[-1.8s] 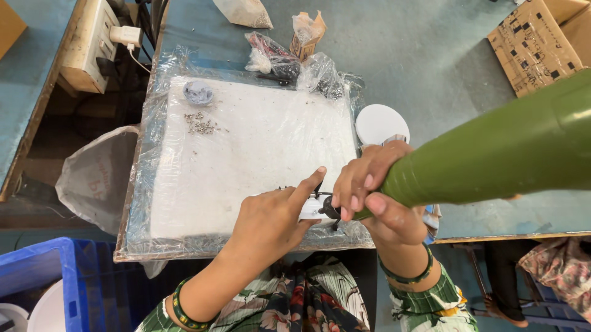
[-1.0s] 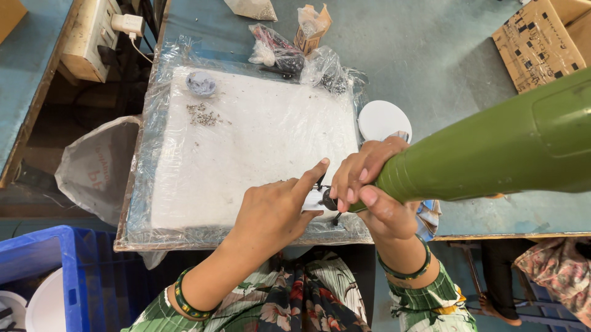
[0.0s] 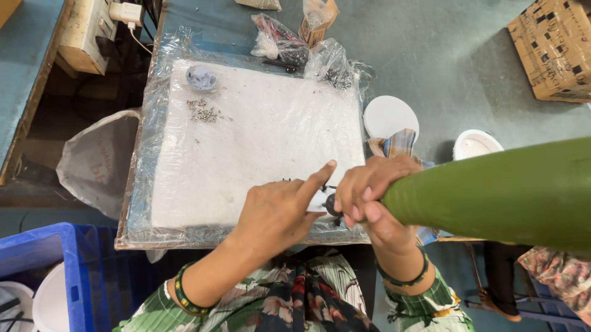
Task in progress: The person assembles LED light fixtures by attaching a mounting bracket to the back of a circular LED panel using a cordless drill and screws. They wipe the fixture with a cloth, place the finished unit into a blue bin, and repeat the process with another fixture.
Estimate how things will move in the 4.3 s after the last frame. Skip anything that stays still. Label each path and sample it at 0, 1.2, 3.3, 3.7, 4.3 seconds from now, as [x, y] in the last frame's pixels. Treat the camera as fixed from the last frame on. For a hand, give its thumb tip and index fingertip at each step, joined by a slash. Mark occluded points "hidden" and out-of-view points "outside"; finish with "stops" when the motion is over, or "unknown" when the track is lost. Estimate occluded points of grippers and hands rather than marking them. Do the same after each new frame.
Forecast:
round white LED fixture: [318, 201] [92, 220] hidden hidden hidden
blue and beige checked cloth: [403, 149] [403, 149] [396, 164] [425, 163] [347, 176]
left hand: [323, 217]/[330, 160] [65, 241]/[30, 234] unknown
right hand: [364, 205]/[370, 191] [376, 117]/[373, 101] [395, 174]/[405, 161] [437, 181]/[438, 171] [352, 209]/[356, 187]

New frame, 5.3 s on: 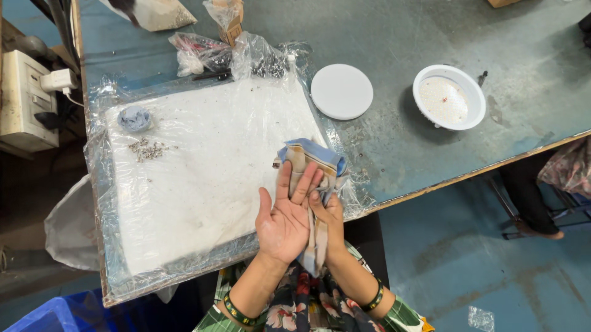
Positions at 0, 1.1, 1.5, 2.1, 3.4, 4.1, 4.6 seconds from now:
blue and beige checked cloth: [316, 175] [315, 178] [337, 181] [325, 174] [334, 192] [374, 183] [305, 197]
left hand: [258, 185]/[290, 162] [283, 202]/[320, 181] [261, 192]/[296, 167] [265, 207]/[305, 171] [242, 190]/[290, 163] [257, 188]/[300, 168] [310, 212]/[281, 178]
right hand: [315, 190]/[306, 180] [335, 187]/[325, 180] [348, 184]/[334, 175] [342, 183]/[328, 178] [356, 187]/[334, 177] [372, 191]/[367, 179] [303, 224]/[305, 206]

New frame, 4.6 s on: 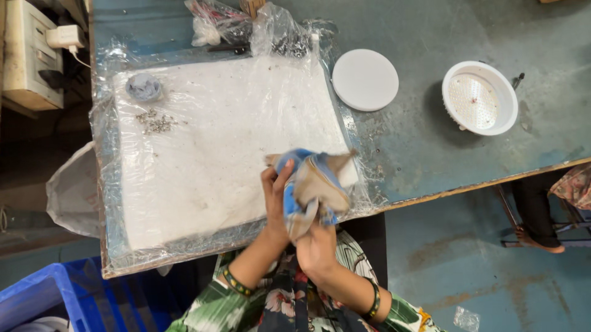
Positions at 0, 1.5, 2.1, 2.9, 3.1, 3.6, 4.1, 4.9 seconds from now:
blue and beige checked cloth: [312, 189] [290, 202] [256, 188] [272, 188] [270, 189] [269, 190] [267, 186] [279, 188]
white round diffuser disc: [365, 80] [365, 80] [365, 80] [359, 79] [358, 79] [390, 79] [394, 95] [303, 175]
left hand: [317, 206]/[291, 168] [290, 235]/[296, 188] [218, 186]/[236, 157] [287, 192]/[282, 156] [287, 192]/[282, 157] [289, 193]/[280, 156] [284, 192]/[288, 160] [285, 186]/[292, 157]
right hand: [307, 215]/[311, 197] [333, 264]/[317, 174] [262, 296]/[252, 256] [329, 110]/[351, 51] [332, 108]/[350, 51] [351, 101]/[388, 54] [380, 99]/[414, 64] [331, 146]/[315, 138]

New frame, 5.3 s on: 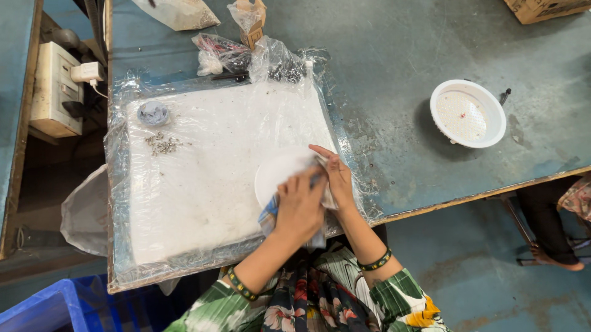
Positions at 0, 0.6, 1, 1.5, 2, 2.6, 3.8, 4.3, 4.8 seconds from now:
blue and beige checked cloth: [288, 207] [277, 200] [225, 179] [279, 207] [240, 214] [273, 201] [289, 195] [259, 228] [239, 171]
left hand: [315, 200]/[319, 174] [298, 215]/[317, 205] [258, 183]/[270, 170] [309, 207]/[318, 184] [268, 202]/[261, 173] [311, 214]/[320, 200] [303, 183]/[306, 162] [283, 240]/[300, 222] [272, 171]/[286, 151]

